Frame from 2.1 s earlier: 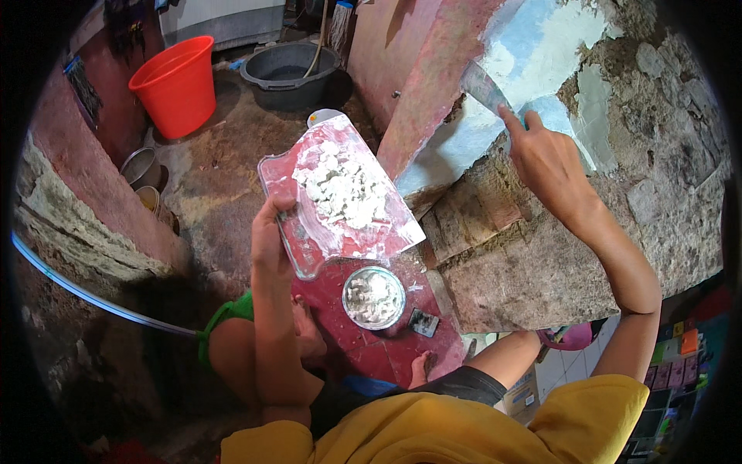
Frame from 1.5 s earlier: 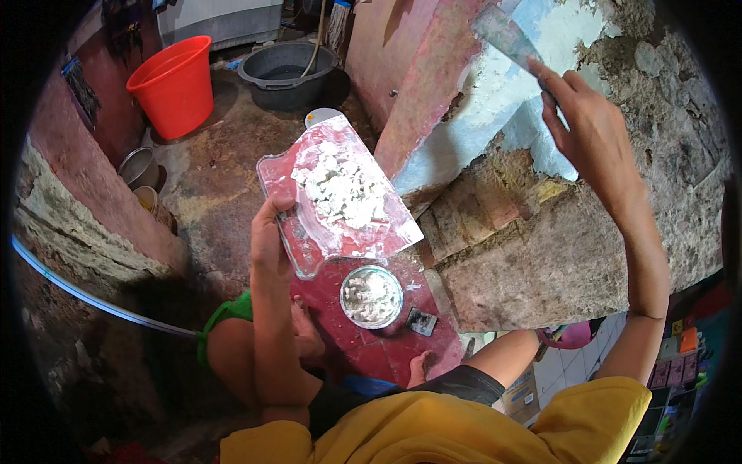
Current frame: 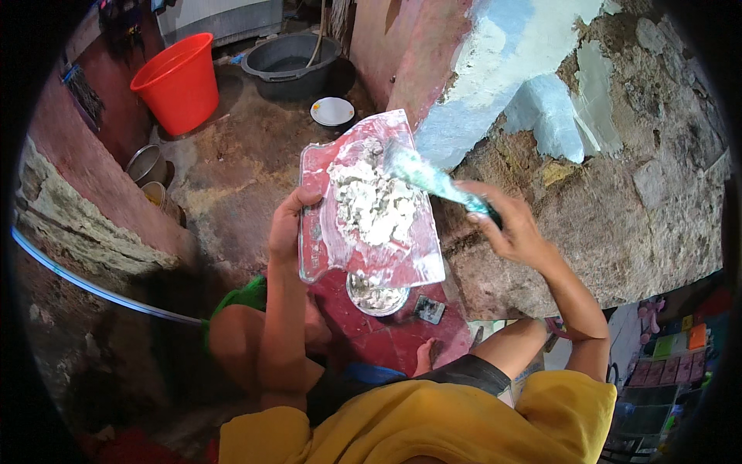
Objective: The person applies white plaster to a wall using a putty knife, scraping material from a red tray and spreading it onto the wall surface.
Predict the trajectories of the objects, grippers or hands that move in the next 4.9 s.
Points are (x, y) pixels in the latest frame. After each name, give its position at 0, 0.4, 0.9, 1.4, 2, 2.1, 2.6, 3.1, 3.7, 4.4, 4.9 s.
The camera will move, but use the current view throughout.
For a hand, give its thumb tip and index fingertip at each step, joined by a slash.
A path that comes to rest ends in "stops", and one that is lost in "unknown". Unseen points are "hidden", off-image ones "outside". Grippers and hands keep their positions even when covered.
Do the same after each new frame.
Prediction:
red plaster tray: (371, 206) (350, 190) (373, 202) (388, 222) (367, 202) (367, 203) (368, 203) (367, 203) (368, 203) (373, 203) (320, 183)
putty knife with teal handle: (446, 189) (497, 204) (478, 230) (490, 201) (521, 76) (519, 74) (515, 86) (515, 73) (515, 77) (460, 192) (497, 113)
left hand: (313, 193)/(337, 175) (301, 195)/(322, 173) (331, 206)/(350, 196) (350, 211)/(369, 203) (327, 198)/(344, 186) (327, 198)/(344, 186) (328, 198)/(345, 186) (329, 200)/(347, 188) (329, 199)/(347, 188) (317, 196)/(341, 177) (268, 187)/(288, 161)
right hand: (478, 216)/(465, 184) (510, 230)/(502, 211) (501, 238)/(486, 223) (509, 220)/(499, 199) (555, 118)/(533, 86) (553, 114)/(530, 83) (554, 122)/(527, 92) (551, 110)/(526, 81) (551, 110)/(527, 83) (489, 215)/(476, 192) (530, 177)/(519, 134)

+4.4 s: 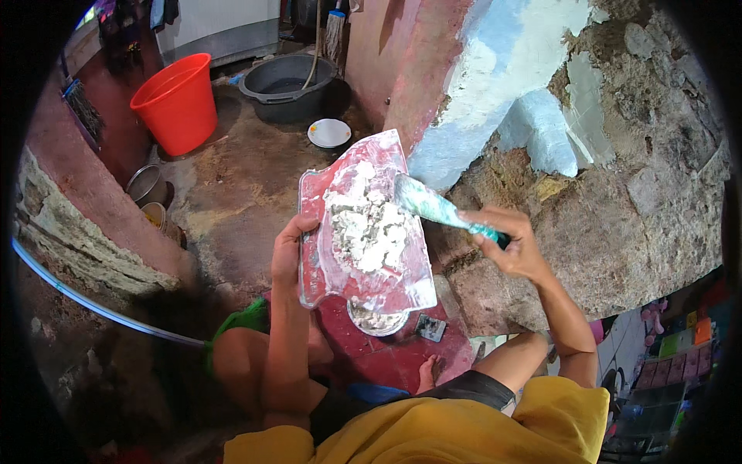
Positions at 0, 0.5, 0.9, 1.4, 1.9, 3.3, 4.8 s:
red plaster tray: (364, 227) (312, 209) (315, 211) (315, 211) (320, 213) (360, 233) (320, 224)
putty knife with teal handle: (449, 213) (482, 133) (494, 67) (483, 103) (479, 100) (465, 297) (452, 141)
left hand: (309, 223)/(332, 203) (262, 214)/(281, 188) (266, 214)/(286, 191) (267, 215)/(286, 192) (271, 215)/(290, 193) (320, 235)/(339, 215) (276, 227)/(290, 210)
right hand: (478, 235)/(464, 213) (517, 195)/(504, 153) (530, 114)/(508, 76) (514, 149)/(496, 114) (507, 149)/(488, 111) (492, 306)/(477, 308) (448, 176)/(456, 151)

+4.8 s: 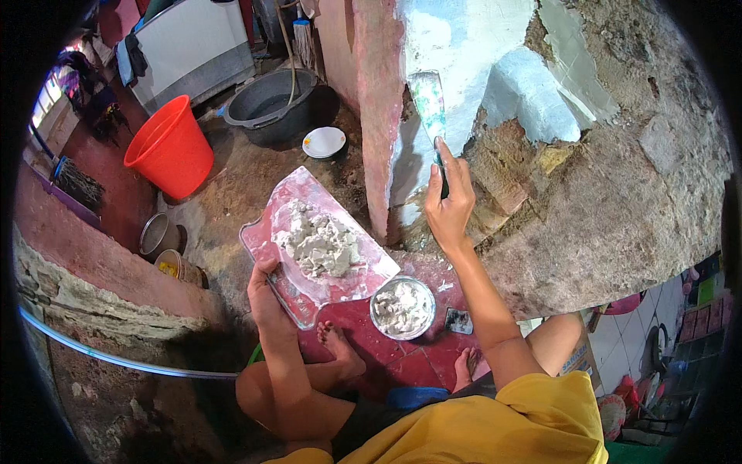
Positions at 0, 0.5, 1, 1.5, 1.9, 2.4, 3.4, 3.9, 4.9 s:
red plaster tray: (315, 247) (324, 244) (323, 245) (322, 245) (319, 245) (277, 243) (270, 244) (271, 244) (308, 243)
putty knife with teal handle: (435, 130) (430, 138) (415, 136) (415, 134) (412, 137) (399, 145) (394, 139) (392, 138) (425, 188)
left hand: (271, 260)/(283, 238) (280, 256)/(293, 235) (281, 257)/(292, 235) (281, 256)/(294, 235) (279, 257)/(291, 235) (234, 265)/(246, 241) (226, 264)/(237, 240) (226, 264)/(236, 240) (250, 260)/(266, 238)
right hand: (438, 168)/(440, 140) (430, 178)/(433, 151) (418, 176)/(421, 150) (416, 173)/(420, 145) (414, 176)/(419, 149) (402, 181)/(408, 153) (388, 184)/(399, 154) (390, 185)/(401, 156) (424, 225)/(416, 192)

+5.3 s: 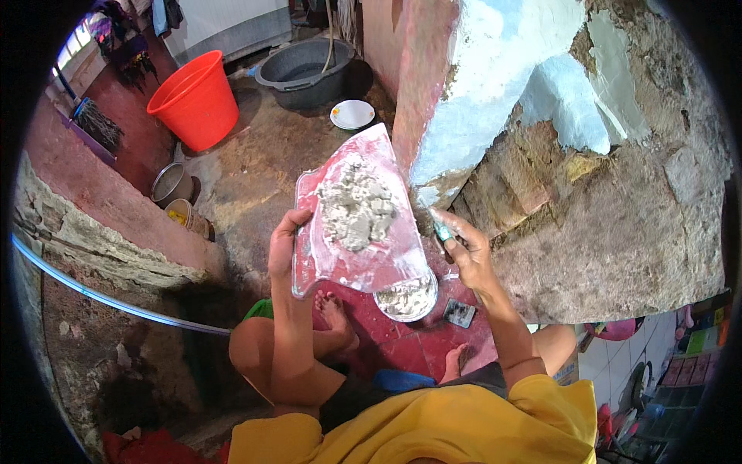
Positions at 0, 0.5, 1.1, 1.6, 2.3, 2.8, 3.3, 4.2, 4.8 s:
red plaster tray: (358, 218) (338, 214) (370, 224) (376, 227) (359, 217) stops
putty knife with teal handle: (438, 223) (492, 246) (474, 269) (503, 179) (481, 99) (474, 117) (473, 103) (478, 93) (474, 90)
left hand: (303, 212)/(326, 197) (288, 219)/(312, 194) (326, 234)/(347, 217) (336, 223)/(355, 208) (318, 218)/(338, 199) stops
right hand: (446, 241)/(432, 217) (509, 273)/(495, 254) (497, 284)/(478, 269) (510, 218)/(508, 192) (483, 135)/(487, 109) (473, 149)/(478, 123) (467, 144)/(474, 113) (468, 134)/(477, 105) (465, 132)/(475, 104)

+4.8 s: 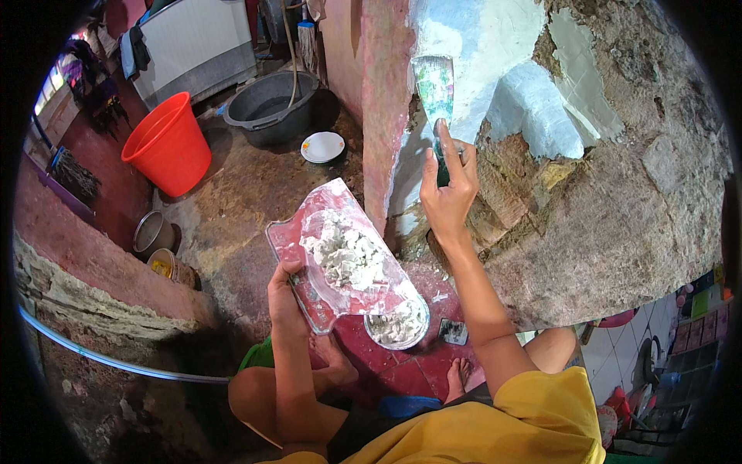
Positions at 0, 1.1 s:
right hand: (435, 157)/(442, 127) (456, 151)/(461, 124)

